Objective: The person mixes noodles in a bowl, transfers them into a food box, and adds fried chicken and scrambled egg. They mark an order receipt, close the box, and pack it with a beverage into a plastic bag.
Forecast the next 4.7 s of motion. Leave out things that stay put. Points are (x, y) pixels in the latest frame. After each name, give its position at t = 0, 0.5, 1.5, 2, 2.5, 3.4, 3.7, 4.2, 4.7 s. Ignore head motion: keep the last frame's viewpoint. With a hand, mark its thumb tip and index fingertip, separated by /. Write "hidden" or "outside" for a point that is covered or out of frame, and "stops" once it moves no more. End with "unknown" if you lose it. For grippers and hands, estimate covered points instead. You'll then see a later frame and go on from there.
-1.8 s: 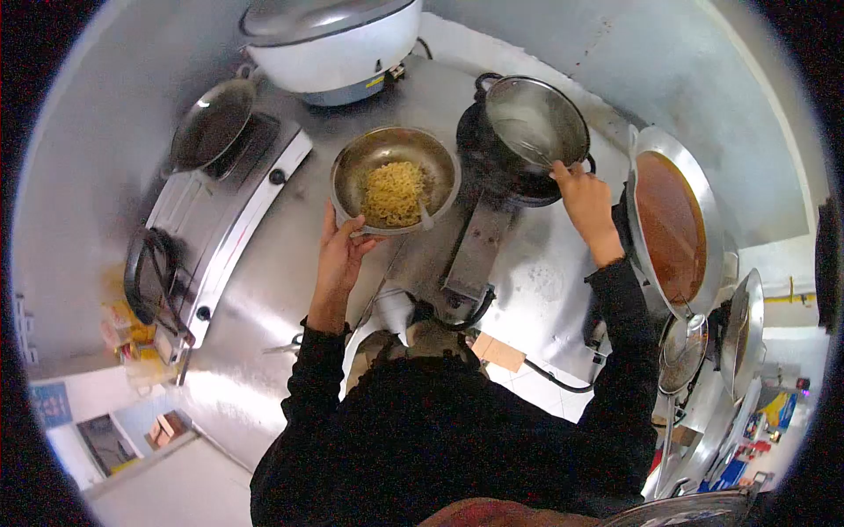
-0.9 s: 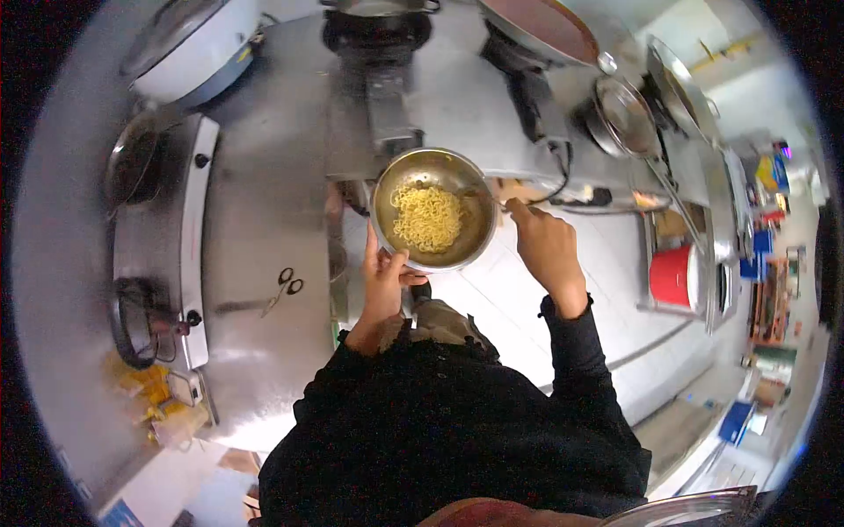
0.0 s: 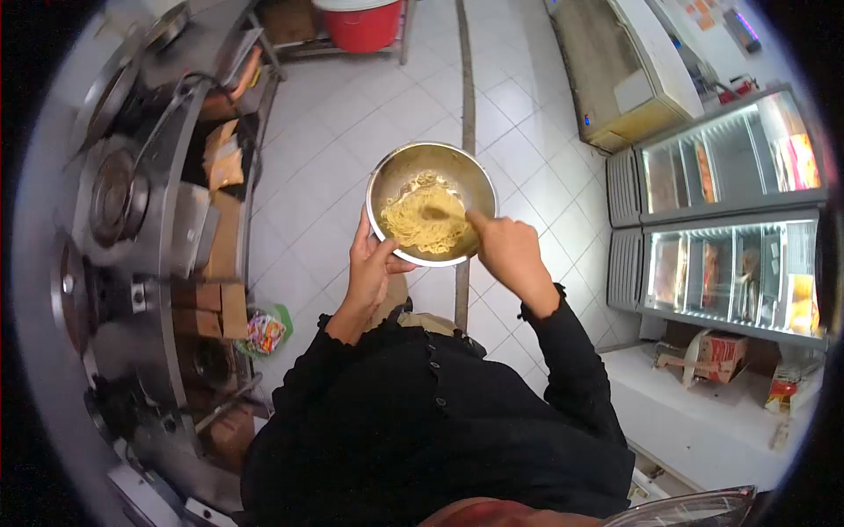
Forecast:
steel mixing bowl: (431, 204) (535, 49) outside outside outside outside outside outside outside
metal spoon: (452, 216) (540, 87) outside outside outside outside outside outside outside
yellow noodles: (425, 217) (531, 50) outside outside outside outside outside outside outside
left hand: (396, 240)/(375, 202) (512, 53)/(493, 38) outside outside outside outside outside outside outside
right hand: (481, 239)/(471, 213) (571, 84)/(566, 73) outside outside outside outside outside outside outside

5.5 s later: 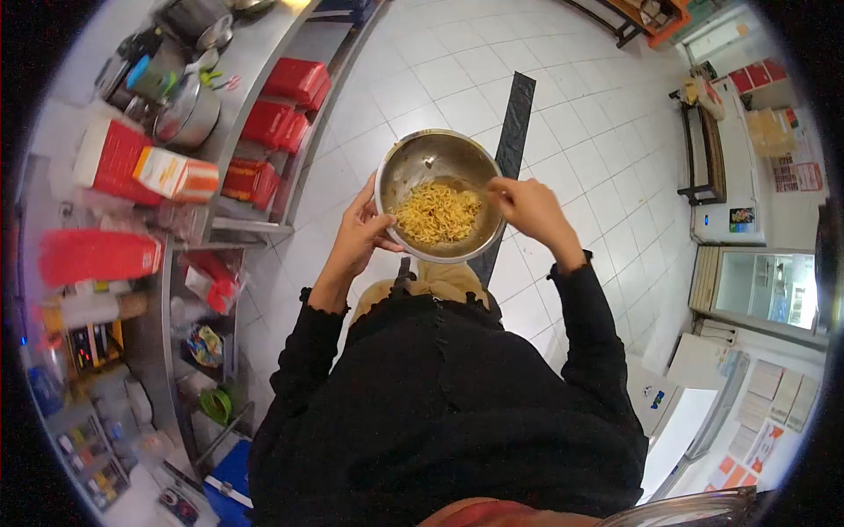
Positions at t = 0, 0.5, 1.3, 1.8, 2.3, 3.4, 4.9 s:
steel mixing bowl: (440, 196) (407, 22) outside outside outside outside outside
metal spoon: (475, 187) (424, 24) outside outside outside outside outside
yellow noodles: (437, 213) (406, 20) outside outside outside outside outside
left hand: (393, 220)/(383, 173) (374, 38)/(361, 23) outside outside outside outside outside
right hand: (498, 196)/(492, 189) (452, 33)/(438, 28) outside outside outside outside outside

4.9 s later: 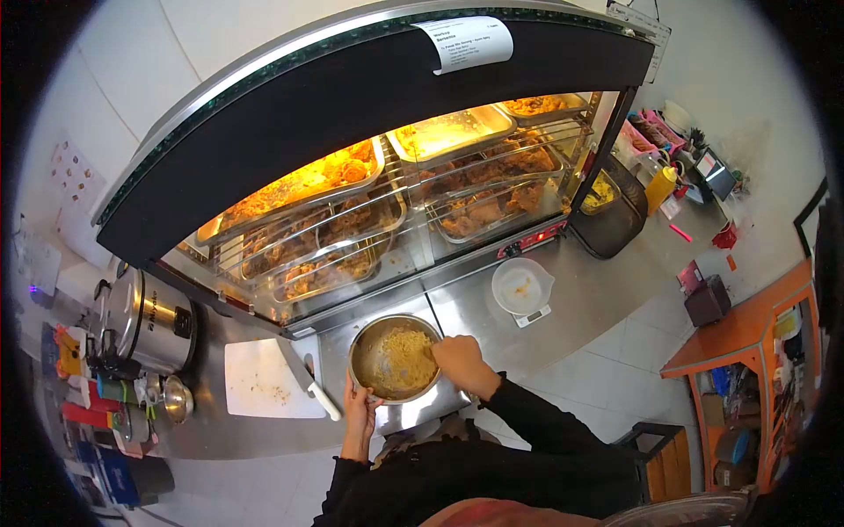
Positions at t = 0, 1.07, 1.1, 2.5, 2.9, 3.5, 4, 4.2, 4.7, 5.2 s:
steel mixing bowl: (396, 358) (393, 359) (394, 360) (419, 364) (411, 362) (415, 373) (401, 374) (391, 375) (377, 376) (377, 376)
metal spoon: (426, 348) (423, 361) (421, 369) (432, 344) (451, 360) (430, 365) (424, 357) (418, 366) (352, 395) hidden
yellow noodles: (405, 356) (387, 363) (387, 365) (417, 374) (415, 379) (409, 358) (401, 373) (395, 379) (369, 381) (369, 381)
left hand: (369, 389)/(354, 366) (370, 388)/(350, 362) (371, 389)/(350, 362) (386, 389)/(372, 357) (383, 390)/(368, 359) (390, 398)/(373, 369) (379, 400)/(363, 375) (370, 400)/(352, 378) (335, 429)/(325, 410) (207, 478)/(214, 472)
right hand: (440, 357)/(443, 358) (436, 364)/(441, 362) (436, 371)/(440, 370) (445, 354)/(445, 349) (465, 364)/(465, 357) (441, 362)/(444, 360) (433, 360)/(435, 358) (427, 364)/(429, 363) (351, 397)/(358, 382) (217, 456)/(215, 452)

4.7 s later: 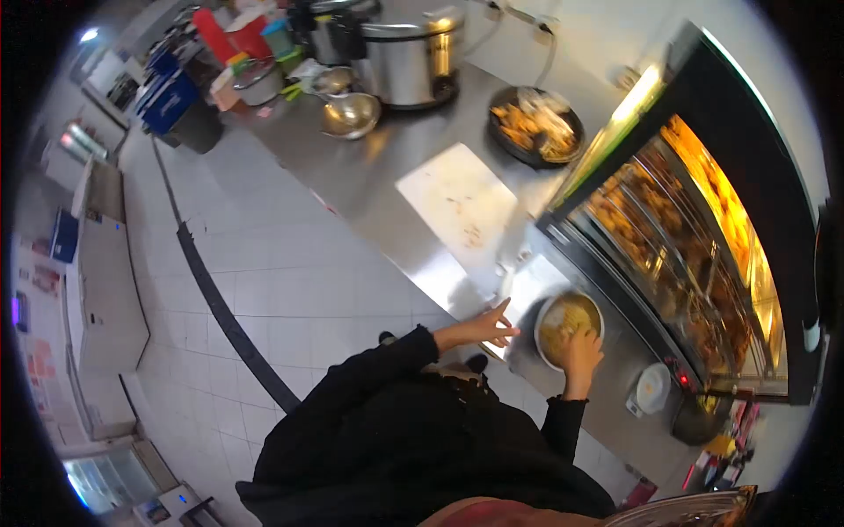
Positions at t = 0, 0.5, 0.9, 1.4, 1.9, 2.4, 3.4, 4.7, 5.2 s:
printed paper food box: hidden hidden hidden hidden hidden hidden hidden outside (248, 51)
left hand: (517, 332)/(508, 301) (311, 208)/(322, 211) (262, 127)/(282, 123) (220, 20)/(238, 12) (236, 35)/(235, 38) (236, 38)/(237, 38) (238, 36)/(237, 37) (232, 26)/(231, 23) (249, 38)/(260, 25)
right hand: (565, 332)/(582, 331) (367, 213)/(375, 209) (256, 122)/(257, 111) (250, 11)/(245, 4) outside outside outside outside (210, 44)/(202, 43)

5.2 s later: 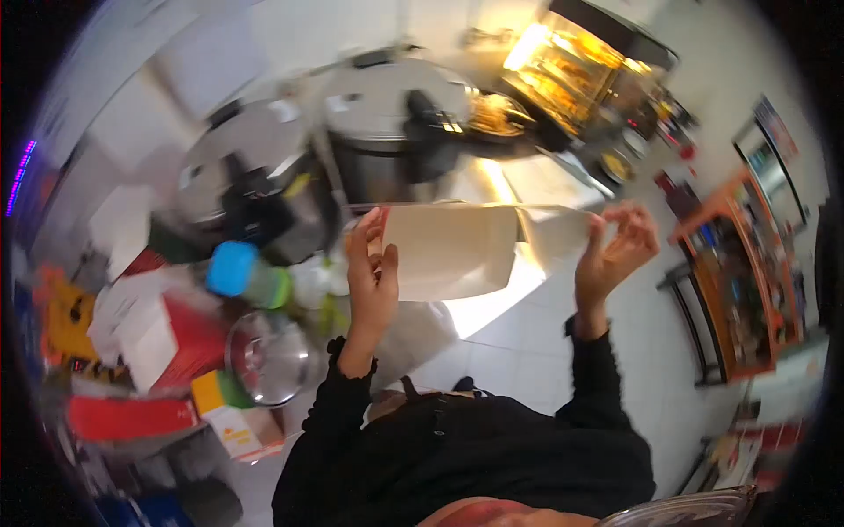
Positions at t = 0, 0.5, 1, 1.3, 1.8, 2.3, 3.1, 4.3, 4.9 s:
steel mixing bowl: hidden (618, 166) (618, 166) (618, 166) (618, 166) (620, 164) (647, 150) stops
metal spoon: hidden hidden (627, 170) (627, 170) (627, 170) (628, 170) (641, 149) (636, 148) (646, 162)
yellow noodles: hidden (615, 167) (615, 167) (615, 167) (615, 167) (621, 164) (648, 153) (651, 156) (655, 152)
printed paper food box: (448, 250) (617, 327) (633, 246) (657, 239) (638, 181) (639, 166) stops
left hand: (396, 246)/(376, 213) (624, 303)/(638, 278) (635, 217)/(634, 207) (658, 212)/(649, 208) (620, 171)/(606, 174) (625, 168)/(612, 164) (649, 147)/(640, 137) stops
right hand: (601, 217)/(625, 213) (645, 323)/(633, 314) (663, 249)/(659, 250) (682, 237)/(671, 238) (660, 174)/(655, 178) (638, 168)/(637, 165) (654, 148)/(650, 147) (649, 148)/(646, 147) (660, 164)/(657, 160)

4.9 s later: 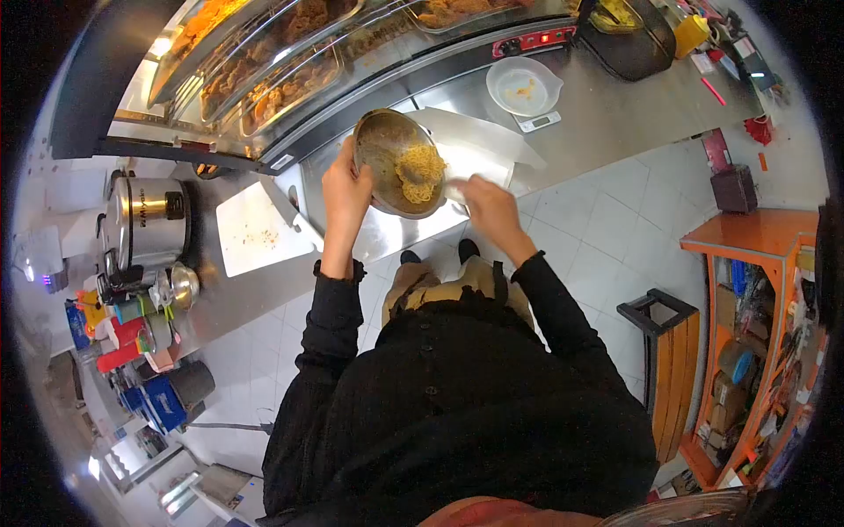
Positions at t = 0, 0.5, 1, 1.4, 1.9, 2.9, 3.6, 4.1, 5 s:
steel mixing bowl: (400, 163) (400, 168) (395, 167) (397, 170) (400, 176) (400, 171) (403, 168) (402, 173) (362, 195)
metal spoon: (433, 182) (450, 181) (460, 178) (454, 179) (422, 179) (430, 186) (441, 196) (430, 191) (444, 187)
yellow noodles: (419, 173) (428, 161) (450, 168) (450, 165) (456, 167) (456, 167) (456, 167) (456, 167) (433, 179)
left hand: (366, 167)/(355, 135) (366, 168)/(355, 139) (360, 167)/(349, 136) (361, 170)/(352, 139) (365, 174)/(358, 143) (364, 177)/(351, 144) (369, 172)/(357, 136) (367, 174)/(357, 140) (325, 206)/(311, 181)
right hand: (469, 195)/(455, 185) (482, 208)/(471, 189) (476, 198)/(466, 179) (475, 204)/(464, 182) (457, 207)/(446, 188) (459, 198)/(451, 190) (466, 219)/(456, 204) (463, 214)/(449, 195) (463, 196)/(456, 191)

